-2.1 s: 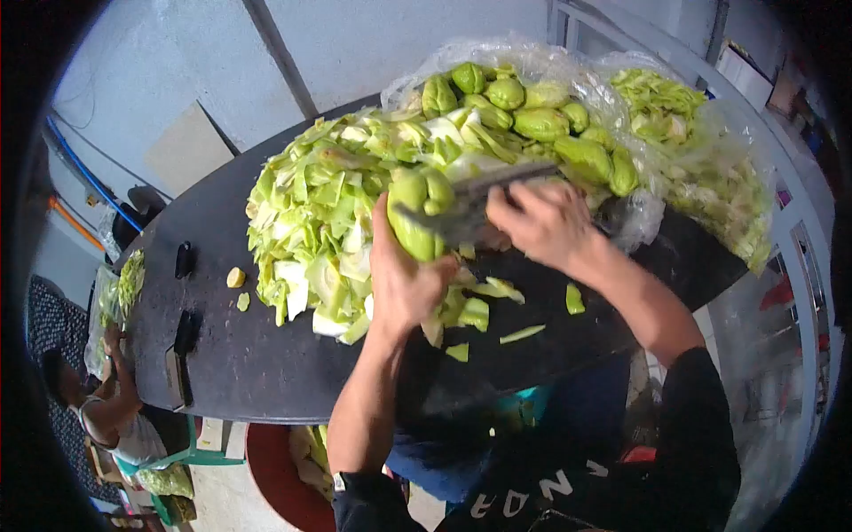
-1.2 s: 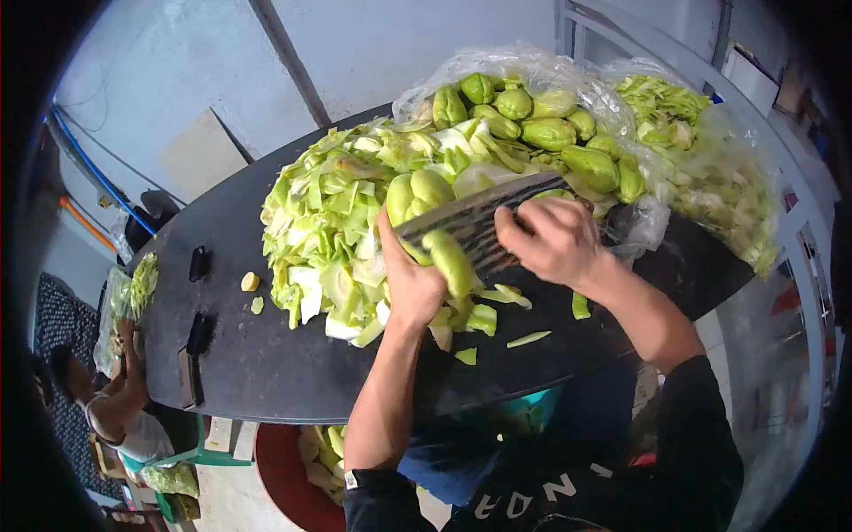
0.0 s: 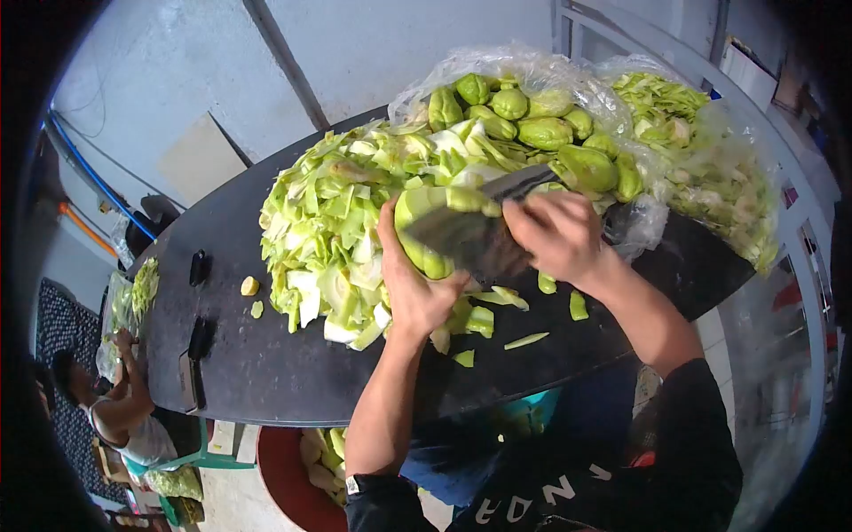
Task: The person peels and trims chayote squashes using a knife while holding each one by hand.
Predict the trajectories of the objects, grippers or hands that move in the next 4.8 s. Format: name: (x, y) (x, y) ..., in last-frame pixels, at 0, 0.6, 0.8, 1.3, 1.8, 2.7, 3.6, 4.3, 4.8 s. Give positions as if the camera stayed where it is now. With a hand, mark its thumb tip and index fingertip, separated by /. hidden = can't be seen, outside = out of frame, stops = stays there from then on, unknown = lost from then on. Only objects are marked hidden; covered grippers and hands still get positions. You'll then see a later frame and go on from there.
large green chayote: (429, 229) (436, 230) (437, 230) (417, 211) (407, 242) (406, 254) (402, 249) (427, 247) (443, 260)
striped cleaver knife: (479, 226) (488, 166) (503, 178) (509, 189) (461, 292) (445, 321) (467, 257) (466, 254) (474, 209)
left hand: (460, 265)/(396, 201) (466, 269)/(406, 207) (465, 265)/(405, 204) (344, 213)/(400, 179) (365, 226)/(417, 209) (356, 244)/(416, 221) (361, 241)/(407, 217) (382, 237)/(429, 219) (405, 237)/(455, 224)
right hand: (517, 223)/(512, 218) (538, 199)/(514, 161) (540, 188)/(524, 159) (538, 189)/(524, 158) (498, 280)/(466, 267) (466, 317)/(436, 309) (502, 251)/(480, 226) (498, 260)/(482, 228) (503, 213)/(491, 196)

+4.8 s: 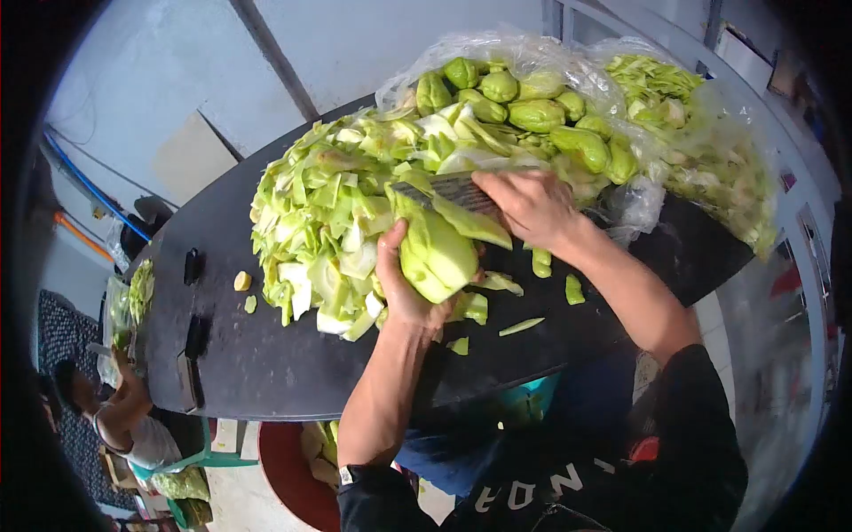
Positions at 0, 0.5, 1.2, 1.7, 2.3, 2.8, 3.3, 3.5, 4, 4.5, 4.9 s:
large green chayote: (431, 246) (416, 230) (395, 230) (385, 234) (391, 232) (417, 234) (404, 232) (407, 235) (389, 229) (376, 236) (388, 236)
striped cleaver knife: (463, 193) (486, 152) (434, 278) (458, 232) (459, 232) (458, 183) (465, 185) (460, 185) (433, 274) (458, 238) (465, 223)
left hand: (392, 223)/(443, 209) (370, 222)/(423, 196) (353, 227)/(397, 195) (342, 226)/(385, 195) (347, 223)/(391, 190) (369, 217)/(421, 193) (355, 223)/(398, 191) (358, 228)/(400, 194) (342, 230)/(395, 193) (331, 231)/(371, 195) (338, 227)/(379, 193)
right hand: (493, 196)/(480, 179) (526, 172)/(516, 150) (481, 267)/(448, 245) (493, 235)/(471, 205) (497, 229)/(478, 207) (498, 189)/(479, 169) (516, 195)/(490, 171) (504, 194)/(487, 179) (480, 266)/(451, 242) (494, 235)/(474, 212) (506, 230)/(486, 198)

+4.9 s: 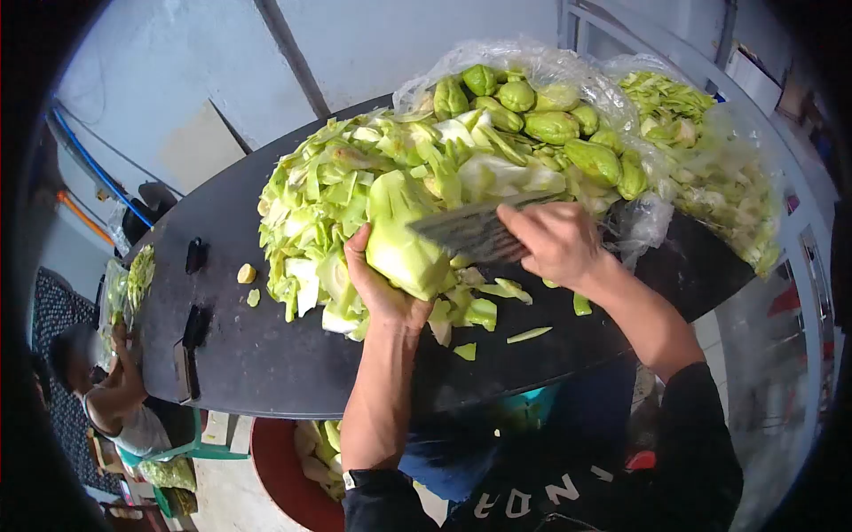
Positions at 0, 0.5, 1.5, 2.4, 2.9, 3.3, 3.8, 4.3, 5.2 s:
large green chayote: (405, 237) (417, 236) (418, 238) (400, 227) (397, 239) (396, 242) (428, 244) (425, 244) (414, 230)
striped cleaver knife: (482, 229) (475, 239) (479, 211) (455, 255) (479, 233) (480, 234) (468, 237) (464, 211) (454, 270)
left hand: (355, 225)/(398, 193) (370, 226)/(409, 197) (365, 230)/(416, 195) (365, 230)/(400, 208) (350, 227)/(388, 197) (349, 228)/(390, 197) (381, 223)/(423, 207) (376, 229)/(417, 204) (375, 231)/(420, 206)
right hand: (521, 239)/(505, 206) (514, 241)/(498, 219) (514, 220)/(498, 193) (494, 254)/(478, 230) (518, 234)/(501, 213) (520, 240)/(501, 212) (500, 240)/(487, 210) (504, 220)/(493, 202) (493, 268)/(473, 244)

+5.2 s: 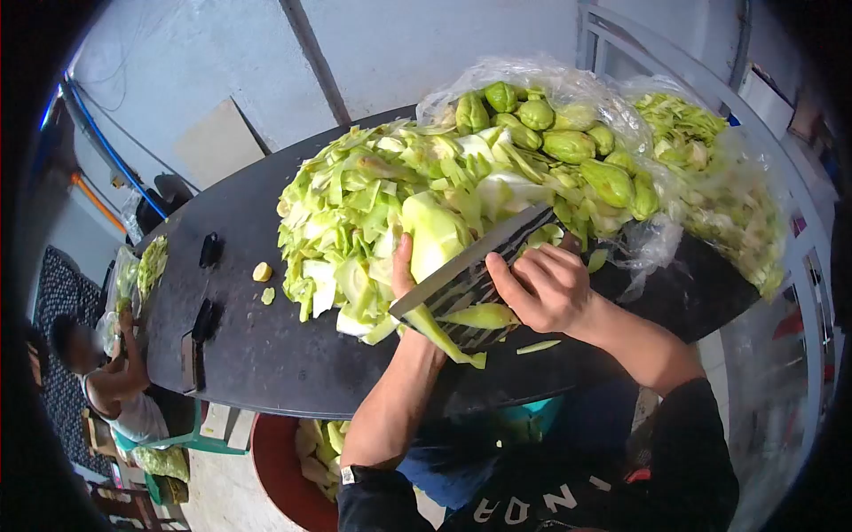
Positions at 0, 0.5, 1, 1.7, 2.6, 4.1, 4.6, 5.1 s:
large green chayote: (435, 239) (432, 245) (444, 249) (433, 241) (422, 244) (449, 255) (434, 251) (444, 254)
striped cleaver knife: (473, 279) (490, 253) (493, 212) (509, 194) (481, 236) (500, 195) (481, 263) (477, 245)
left hand: (398, 238)/(441, 217) (389, 233)/(431, 211) (398, 238)/(438, 219) (390, 230)/(427, 207) (379, 234)/(417, 210) (406, 244)/(455, 222) (393, 236)/(438, 214) (396, 242)/(443, 227)
right hand: (509, 280)/(492, 255) (524, 259)/(511, 236) (531, 237)/(524, 221) (547, 221)/(542, 199) (517, 244)/(508, 226) (534, 218)/(529, 205) (513, 270)/(503, 238) (514, 253)/(508, 237)

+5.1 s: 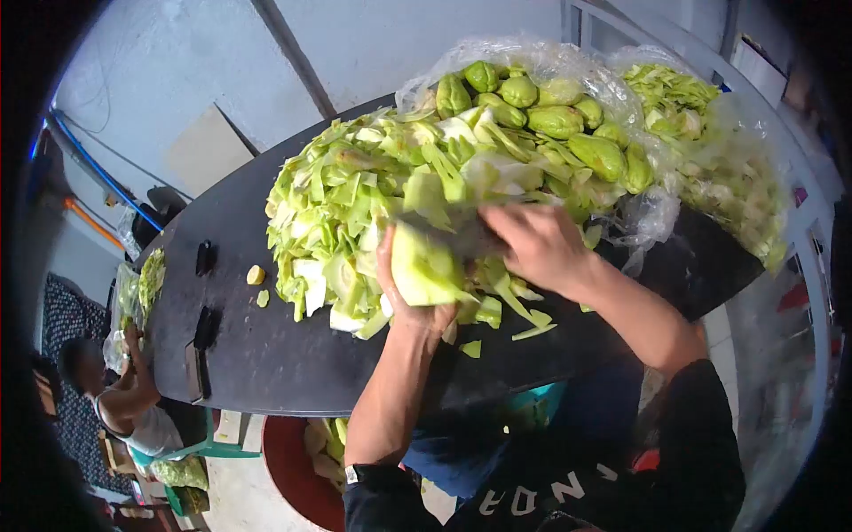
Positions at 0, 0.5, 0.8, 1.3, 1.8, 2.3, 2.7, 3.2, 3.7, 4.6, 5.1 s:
large green chayote: (426, 243) (417, 240) (399, 239) (401, 242) (392, 243) (396, 243) (403, 242) (415, 242) (411, 233) (417, 182) (407, 215)
striped cleaver knife: (459, 231) (496, 157) (471, 226) (450, 274) (458, 226) (459, 228) (455, 232) (461, 207) (486, 154) (462, 243) (466, 232)
left hand: (375, 236)/(423, 215) (370, 228)/(423, 206) (351, 227)/(401, 201) (352, 232)/(398, 214) (342, 237)/(385, 208) (346, 238)/(386, 202) (351, 242)/(399, 201) (356, 243)/(415, 199) (355, 247)/(424, 198) (366, 171)/(423, 152) (360, 202)/(408, 177)
right hand: (499, 237)/(491, 222) (543, 188)/(535, 168) (517, 232)/(498, 203) (488, 267)/(470, 249) (500, 244)/(486, 221) (494, 243)/(484, 225) (495, 246)/(484, 228) (501, 230)/(493, 211) (529, 181)/(526, 174) (515, 243)/(493, 217) (509, 233)/(493, 209)

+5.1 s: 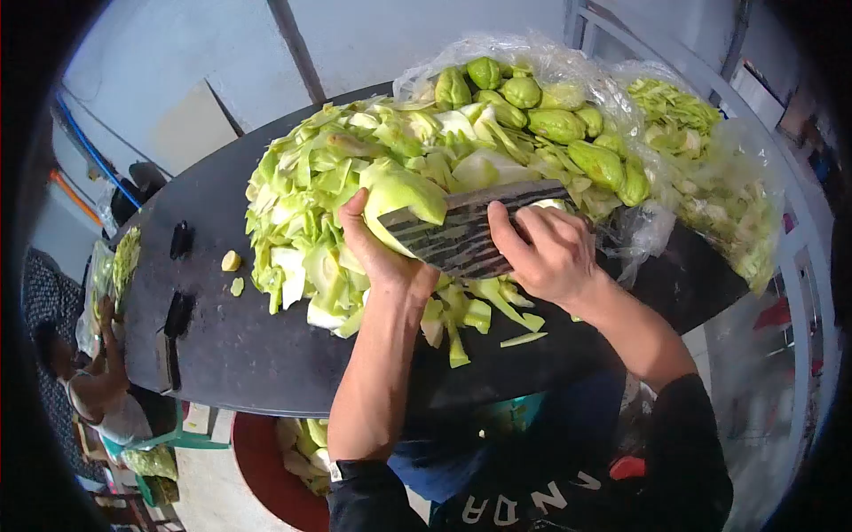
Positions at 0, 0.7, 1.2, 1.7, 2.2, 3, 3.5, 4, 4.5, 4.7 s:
large green chayote: (402, 209) (436, 210) (446, 209) (434, 202) (437, 197) (447, 210) (425, 202) (429, 201) (433, 204) (456, 215)
striped cleaver knife: (466, 231) (494, 186) (505, 166) (456, 270) (468, 236) (482, 191) (497, 194) (497, 192) (487, 194) (481, 179)
left hand: (353, 190)/(407, 168) (392, 184)/(446, 170) (397, 180)/(450, 168) (390, 193)/(451, 173) (399, 190)/(441, 171) (398, 194)/(441, 175) (387, 184)/(426, 165) (390, 185)/(426, 166) (396, 189)/(431, 174) (418, 191)/(459, 178)
right hand: (512, 236)/(497, 210) (535, 203)/(527, 183) (543, 197)/(540, 175) (504, 267)/(486, 244) (512, 229)/(502, 211) (520, 199)/(514, 185) (536, 202)/(525, 177) (533, 206)/(523, 177) (529, 214)/(519, 184) (522, 201)/(513, 173)

